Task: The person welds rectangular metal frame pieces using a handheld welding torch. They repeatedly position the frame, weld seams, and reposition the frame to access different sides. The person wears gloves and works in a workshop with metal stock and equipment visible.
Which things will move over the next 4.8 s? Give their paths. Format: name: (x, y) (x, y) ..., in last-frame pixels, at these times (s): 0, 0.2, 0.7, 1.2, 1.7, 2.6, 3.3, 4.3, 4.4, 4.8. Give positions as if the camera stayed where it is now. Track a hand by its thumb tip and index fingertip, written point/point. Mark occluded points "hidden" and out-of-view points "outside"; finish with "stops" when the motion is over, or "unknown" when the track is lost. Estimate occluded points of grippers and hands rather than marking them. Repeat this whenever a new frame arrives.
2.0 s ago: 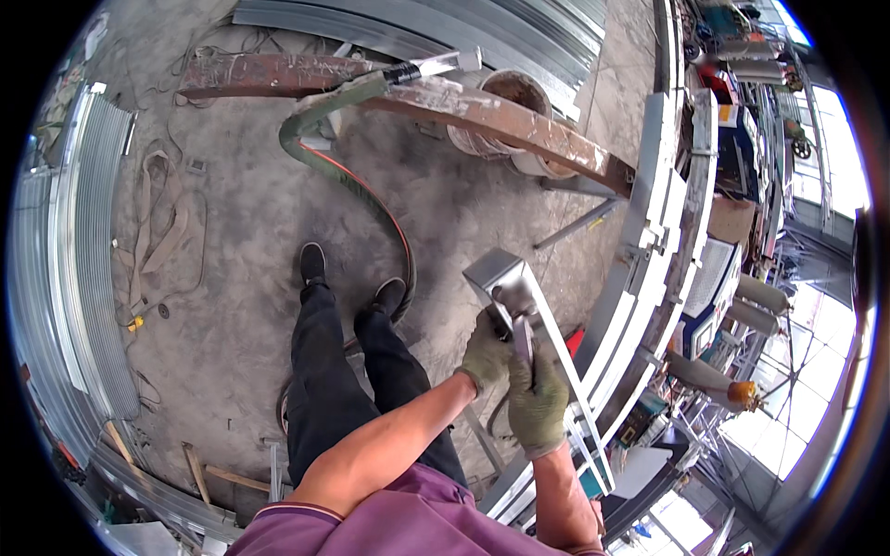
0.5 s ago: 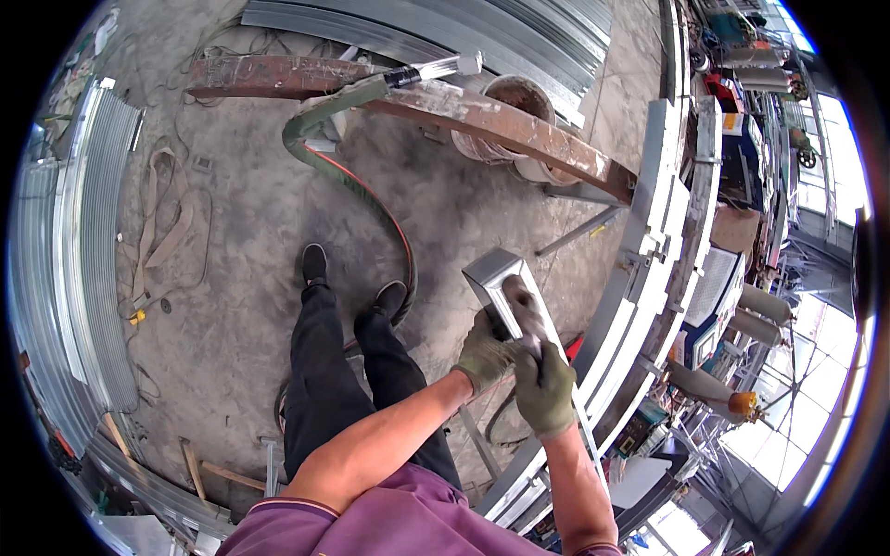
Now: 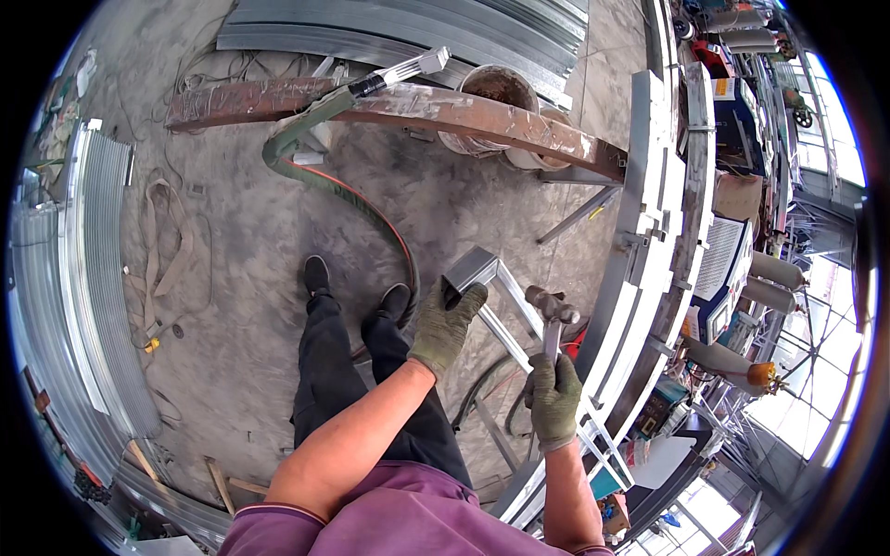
rectangular metal frame: (535, 354) (532, 356) (543, 356) (538, 387) (530, 389) (549, 383) (564, 384) stops
hammer: (552, 336) (537, 337) (521, 333) (536, 333) (627, 329) hidden (647, 335) stops
handheld welding torch with hose: (406, 68) (406, 68) (406, 68) (406, 68) (406, 68) (397, 74) (444, 119) (420, 394) (418, 381) (401, 352)
left hand: (479, 291)/(472, 275) (475, 290)/(468, 277) (505, 334)/(476, 292) (482, 326)/(474, 303) (333, 333)/(316, 313) (340, 127)/(325, 87) (323, 199)/(324, 162) (220, 344)/(243, 311) (213, 348)/(235, 314) (202, 344)/(220, 307)
right hand: (542, 357)/(533, 366) (528, 362)/(526, 375) (510, 356)/(516, 355) (521, 351)/(528, 350) (617, 344)/(619, 343) (561, 389)/(565, 379) (362, 274)/(411, 275) (355, 359)/(367, 362) (353, 347)/(365, 351) (336, 321)/(349, 331)

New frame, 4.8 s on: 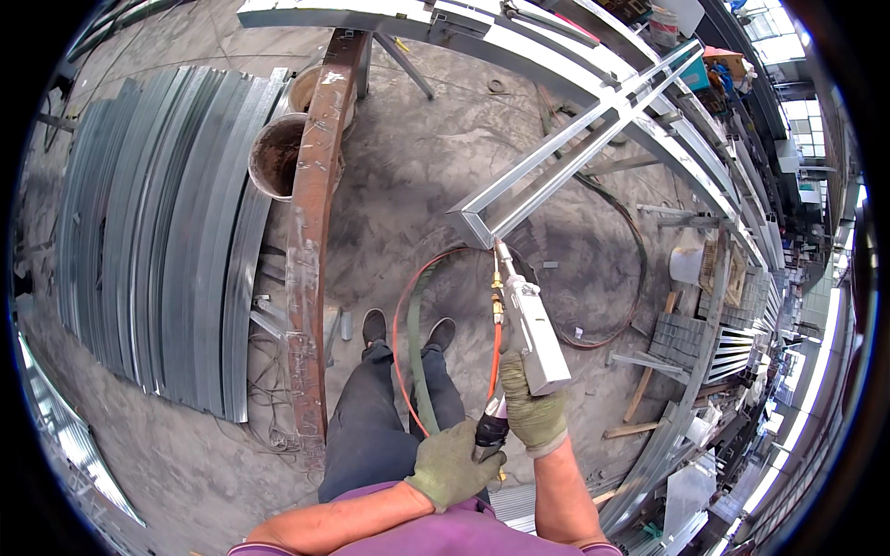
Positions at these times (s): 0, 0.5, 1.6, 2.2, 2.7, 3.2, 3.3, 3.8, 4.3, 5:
handheld welding torch with hose: (531, 334) (524, 332) (513, 335) (511, 341) (510, 347) (515, 355) (521, 357) (544, 353) (554, 353) (587, 341)
left hand: (504, 457)/(478, 437) (501, 456)/(474, 437) (493, 457)/(473, 435) (491, 461)/(470, 440) (489, 465)/(466, 442) (486, 470)/(461, 448) (489, 470)/(462, 450) (502, 463)/(476, 445) (486, 446)/(463, 419) (398, 369)/(372, 356)
right hand: (500, 366)/(509, 351) (492, 365)/(500, 353) (477, 369)/(488, 357) (477, 376)/(486, 363) (473, 380)/(482, 370) (475, 385)/(485, 380) (480, 385)/(490, 379) (506, 377)/(518, 361) (505, 376)/(518, 358) (540, 357)/(548, 339)

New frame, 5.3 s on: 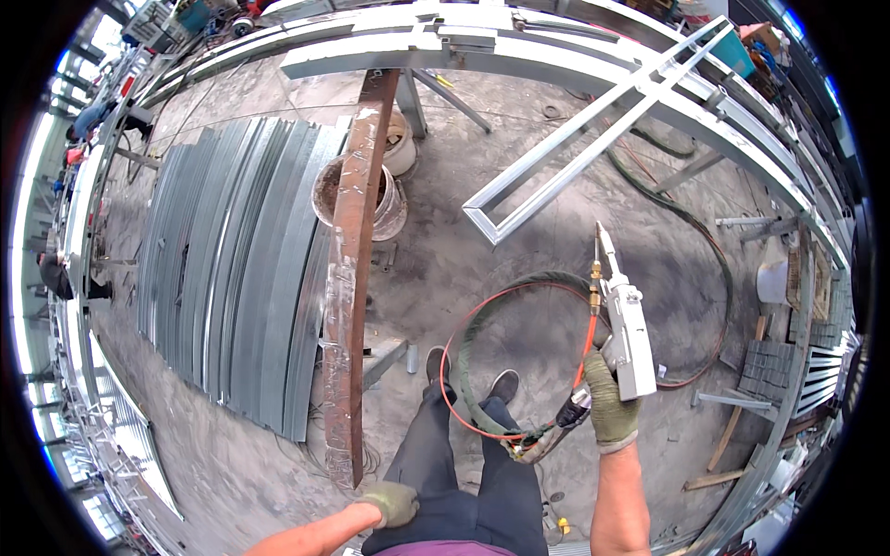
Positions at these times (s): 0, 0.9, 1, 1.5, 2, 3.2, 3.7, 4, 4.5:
rectangular metal frame: (601, 128) (601, 128) (601, 128) (572, 167) (578, 231) stops
handheld welding torch with hose: (627, 336) (631, 311) (636, 311) (601, 315) (605, 328) (548, 336) (546, 335) (546, 333) (546, 320)
left hand: (416, 509)/(406, 505) (482, 453)/(473, 438) (462, 353)/(443, 322) (496, 237)/(488, 198) (501, 263)/(490, 239) (515, 364)/(528, 328) stops
right hand: (587, 361)/(596, 341) (589, 326)/(597, 307) (590, 322)/(599, 304) (570, 326)/(582, 309) (569, 334)/(586, 321) (521, 327)/(528, 318) (520, 325)/(528, 316) (520, 323)/(525, 315) (516, 323)/(520, 322)

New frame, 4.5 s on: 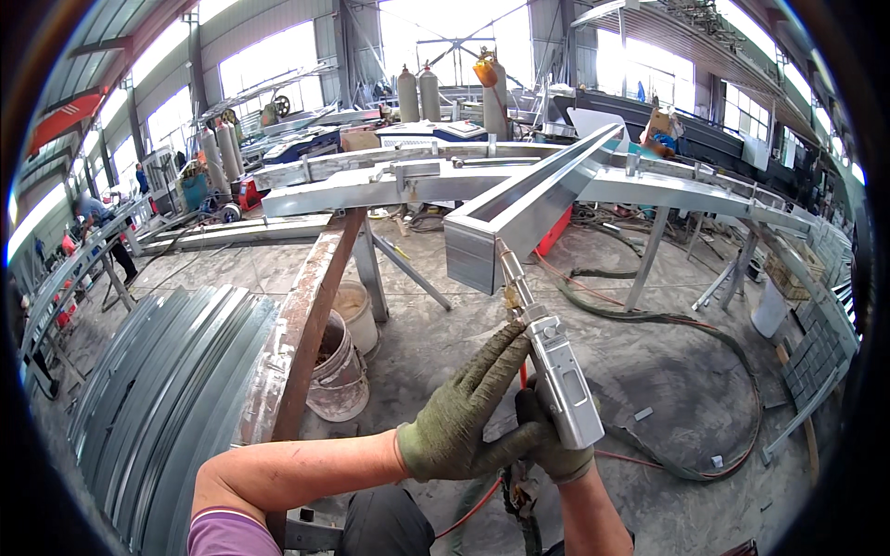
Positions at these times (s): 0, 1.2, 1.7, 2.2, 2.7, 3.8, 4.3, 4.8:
right hand: (519, 397)/(524, 397) (517, 406)/(522, 401) (518, 412)/(520, 399) (520, 408)/(521, 403) (520, 411)/(523, 403) (512, 424)/(523, 412) stops

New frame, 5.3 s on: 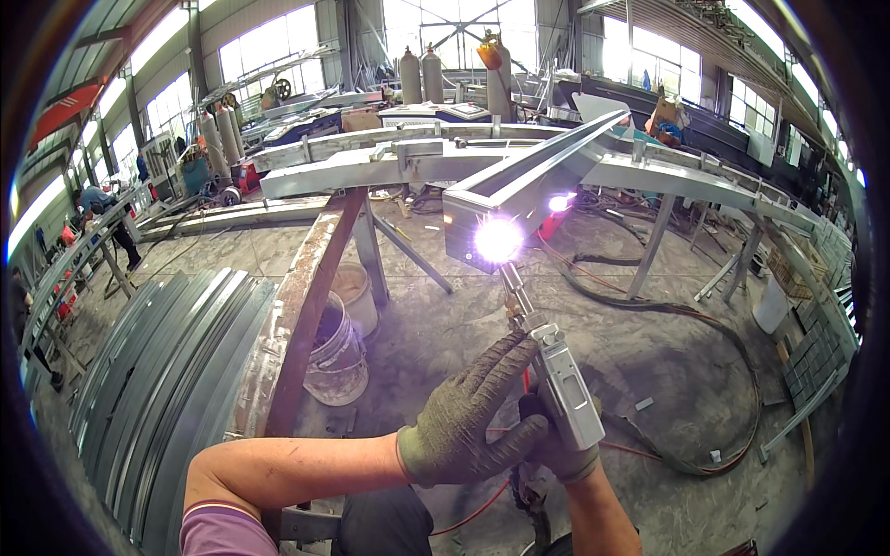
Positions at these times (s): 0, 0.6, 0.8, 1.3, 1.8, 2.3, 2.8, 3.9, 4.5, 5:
handheld welding torch with hose: (562, 381) (561, 384) (561, 385) (560, 386) (560, 388) (559, 390) (558, 391) (557, 396) (545, 400) (557, 359)
left hand: (539, 427)/(531, 340) (540, 426)/(529, 342) (539, 427)/(531, 345) (538, 425)/(531, 348) (538, 427)/(529, 350) (539, 426)/(530, 350) (539, 423)/(531, 348) (539, 424)/(532, 354) (531, 418)/(516, 350) (467, 281)/(456, 244)
right hand: (522, 409)/(528, 399) (514, 420)/(524, 400) (516, 421)/(525, 400) (515, 424)/(525, 397) (520, 418)/(528, 397) (514, 426)/(527, 399) (526, 421)/(524, 401) (517, 424)/(524, 407) (512, 427)/(518, 413) (534, 388)/(542, 375)

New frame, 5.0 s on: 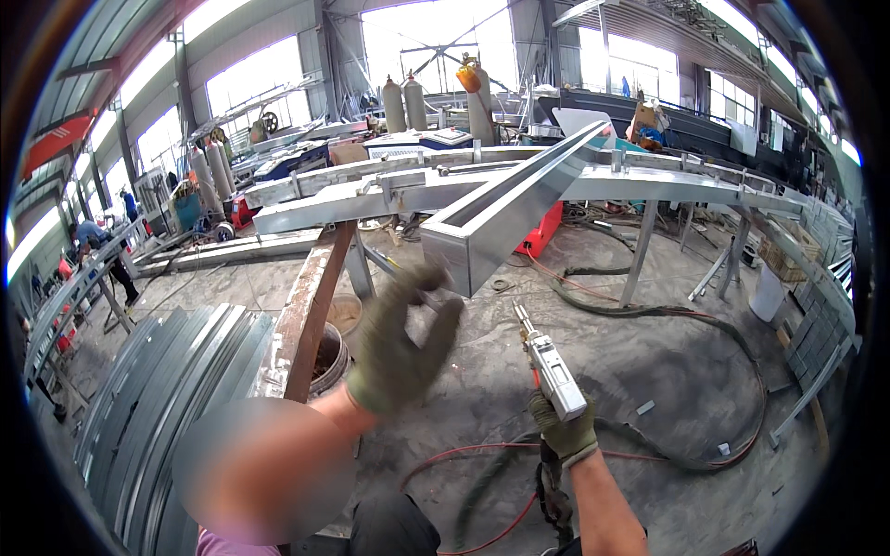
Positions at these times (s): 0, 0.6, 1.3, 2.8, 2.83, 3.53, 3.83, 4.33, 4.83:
rectangular metal frame: (517, 197) (543, 189) (554, 190) (536, 195) (537, 197) (528, 204) stops
handheld welding torch with hose: (553, 373) (554, 359) (565, 361) (587, 349) (592, 349) (562, 398) (554, 401) (547, 396) (553, 392)
left hand: (456, 305)/(443, 272) (502, 242)/(466, 212) (493, 255)/(483, 217) (525, 257)/(536, 214) (532, 263)/(547, 219) (525, 465)/(508, 363) (527, 470)/(505, 365) (526, 465)/(502, 360) (510, 461)/(498, 369)
right hand: (533, 402)/(540, 389) (537, 386)/(550, 372) (548, 382)/(559, 373) (568, 373)/(578, 361) (569, 373)/(579, 361) (526, 421)/(532, 401) (517, 423)/(521, 405) (506, 420)/(514, 415) (512, 422)/(523, 410)

